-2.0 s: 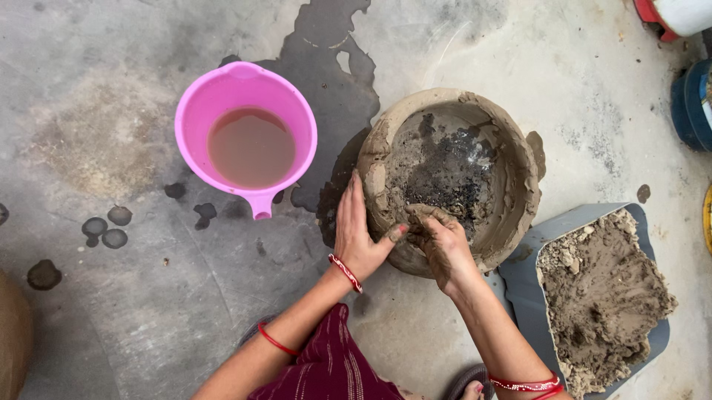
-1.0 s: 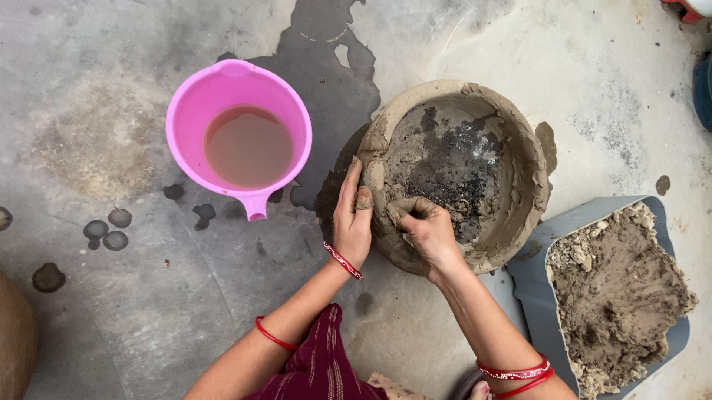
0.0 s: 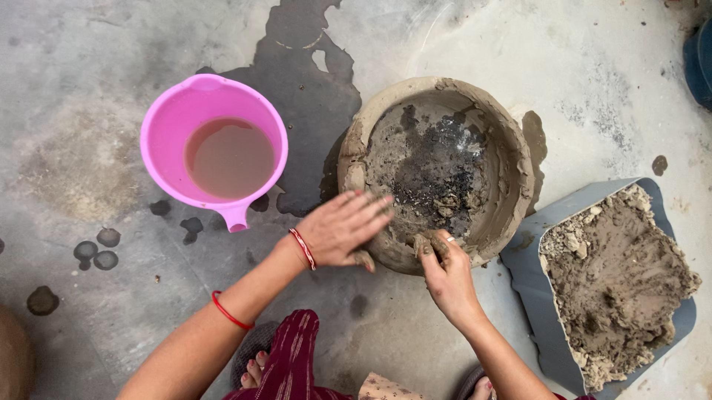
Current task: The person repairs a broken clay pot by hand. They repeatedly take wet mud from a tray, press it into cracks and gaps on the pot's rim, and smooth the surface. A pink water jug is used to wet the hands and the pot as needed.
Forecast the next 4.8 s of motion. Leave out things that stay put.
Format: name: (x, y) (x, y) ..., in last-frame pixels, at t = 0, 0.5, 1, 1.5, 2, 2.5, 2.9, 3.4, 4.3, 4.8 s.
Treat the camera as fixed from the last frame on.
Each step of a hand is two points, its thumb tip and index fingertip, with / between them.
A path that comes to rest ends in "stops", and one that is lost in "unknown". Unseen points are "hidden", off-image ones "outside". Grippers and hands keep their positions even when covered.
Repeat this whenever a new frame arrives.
left hand: (375, 271)/(390, 207) (373, 217)/(356, 160) (395, 314)/(401, 247) (388, 273)/(353, 220) (367, 241)/(341, 195) (367, 253)/(337, 194) (367, 233)/(357, 173) (401, 336)/(413, 273) (368, 258)/(344, 210) (347, 239)/(342, 200)
right hand: (424, 246)/(421, 246) (418, 239)/(412, 241) (442, 231)/(427, 234) (420, 231)/(415, 224) (390, 225)/(374, 216) (415, 146)/(382, 163) (439, 198)/(400, 202) (455, 198)/(409, 202) (441, 206)/(406, 210) (390, 208)/(377, 206)

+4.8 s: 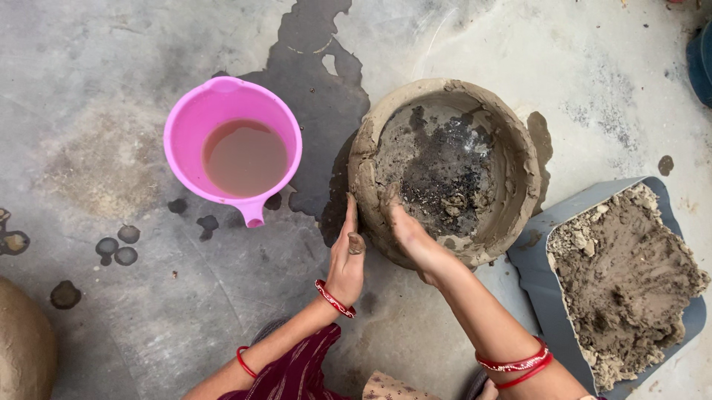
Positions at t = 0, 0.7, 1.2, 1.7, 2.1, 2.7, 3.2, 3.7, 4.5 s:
left hand: (354, 234)/(347, 197) (400, 275)/(403, 222) (370, 229)/(380, 191) (387, 268)/(388, 217) (390, 253)/(391, 206) (382, 253)/(349, 213) (367, 195)/(348, 126) (402, 217)/(418, 172) (496, 190)/(489, 162)
right hand: (394, 203)/(381, 203) (456, 186)/(417, 184) (455, 192)/(428, 192) (450, 198)/(418, 200) (448, 199)/(413, 200) (448, 200)/(419, 204) (652, 248)/(648, 240) (582, 324)/(588, 304) (614, 285)/(608, 287)

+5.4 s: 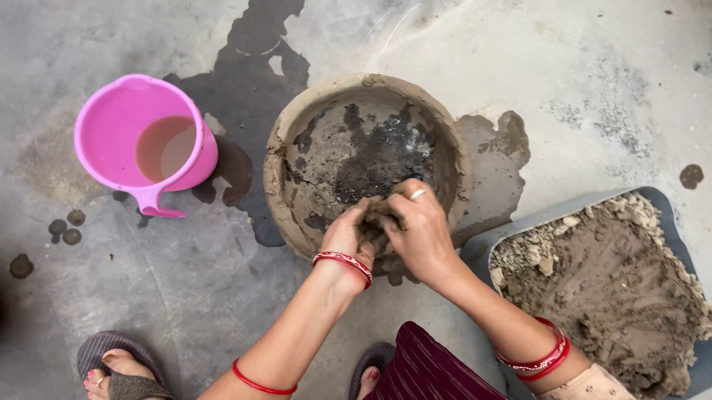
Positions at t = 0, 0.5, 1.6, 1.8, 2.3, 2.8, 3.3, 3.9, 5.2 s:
handful of wet mud: (378, 220) (514, 173) (486, 149) (484, 150) (479, 147) (480, 147) (476, 138) (473, 143) (461, 140)
left hand: (360, 201)/(374, 200) (402, 173)/(414, 179) (468, 198)/(445, 198) (449, 198)/(441, 211) (419, 106)/(438, 120) (473, 218)/(436, 216) (471, 126)/(447, 146) (428, 92)/(420, 120) (487, 195)/(438, 191)
right hand: (388, 219)/(389, 204) (525, 146)/(510, 148) (491, 140)/(462, 144) (493, 145)/(468, 150) (485, 142)/(460, 147) (487, 145)/(463, 153) (484, 139)/(460, 148) (479, 143)/(465, 153) (469, 144)/(442, 155)

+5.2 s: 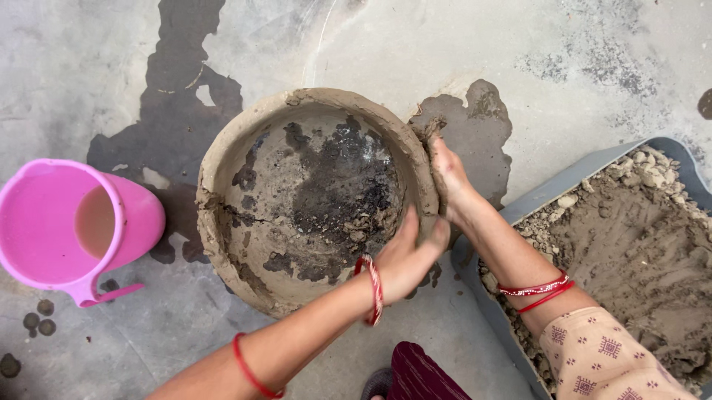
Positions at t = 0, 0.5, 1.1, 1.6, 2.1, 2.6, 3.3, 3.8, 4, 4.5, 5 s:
left hand: (444, 217)/(407, 203) (423, 288)/(444, 213) (404, 134)/(369, 71) (432, 209)/(429, 145) (422, 201)/(393, 141) (400, 339)/(424, 265) (386, 121)/(358, 77) (438, 164)/(416, 147) (428, 122)/(388, 127) (346, 83)/(323, 70) (390, 191)/(404, 199)
right hand: (437, 136)/(415, 150) (456, 130)/(420, 135) (454, 126)/(416, 136) (463, 128)/(427, 144) (460, 121)/(407, 128) (463, 123)/(414, 126) (457, 124)/(416, 126) (460, 130)/(421, 129) (455, 127)/(417, 128) (427, 126)/(411, 132) (423, 122)/(410, 137)

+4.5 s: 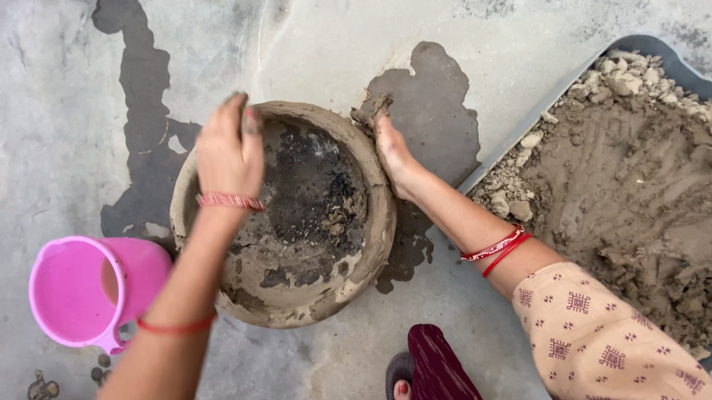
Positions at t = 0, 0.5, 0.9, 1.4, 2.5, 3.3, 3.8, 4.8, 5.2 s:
lump of wet mud: hidden hidden (604, 156) (630, 264) (403, 236) (409, 219) stops
left hand: (254, 107)/(245, 98) (334, 194)/(368, 194) (392, 246)/(355, 201) (378, 274)/(363, 229) (372, 286)/(359, 240) (388, 337)/(391, 282) (371, 249)/(379, 232) (369, 251)/(360, 227) (383, 290)/(375, 266)
right hand: (380, 114)/(377, 122) (381, 109)/(373, 128) (589, 175)/(598, 137) (615, 286)/(610, 265) (396, 238)/(402, 224) (430, 221)/(401, 202) (433, 220)/(406, 201) (425, 221)/(400, 205) (429, 217)/(406, 202)

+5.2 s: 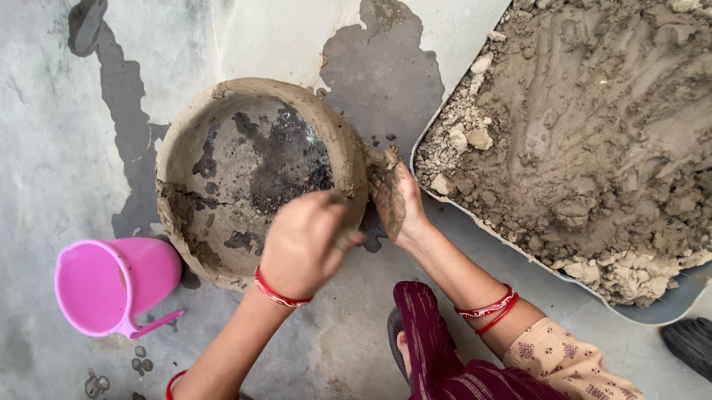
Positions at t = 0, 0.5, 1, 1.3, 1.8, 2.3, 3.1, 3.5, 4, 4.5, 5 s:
lump of wet mud: (383, 167) (396, 171) (388, 174) (372, 188) (369, 196) (372, 202) (373, 166) (331, 84) (339, 55) (372, 70) (411, 185)
left hand: (350, 228)/(340, 208) (375, 186)/(365, 159) (338, 118)/(282, 78) (364, 242)/(339, 215) (350, 252)/(336, 231) (350, 254)/(331, 235) (347, 264)/(330, 242) (343, 270)/(333, 243) (352, 278)/(325, 201) (285, 315)/(299, 252) (289, 323)/(293, 260)
right hand: (399, 158)/(382, 151) (410, 167)/(382, 157) (396, 182)/(375, 176) (379, 196)/(366, 198) (383, 200)/(389, 178) (378, 207)/(374, 194) (371, 171)/(365, 155) (339, 82)/(353, 72) (335, 41)/(327, 54) (367, 83)/(373, 80) (391, 187)/(397, 159)

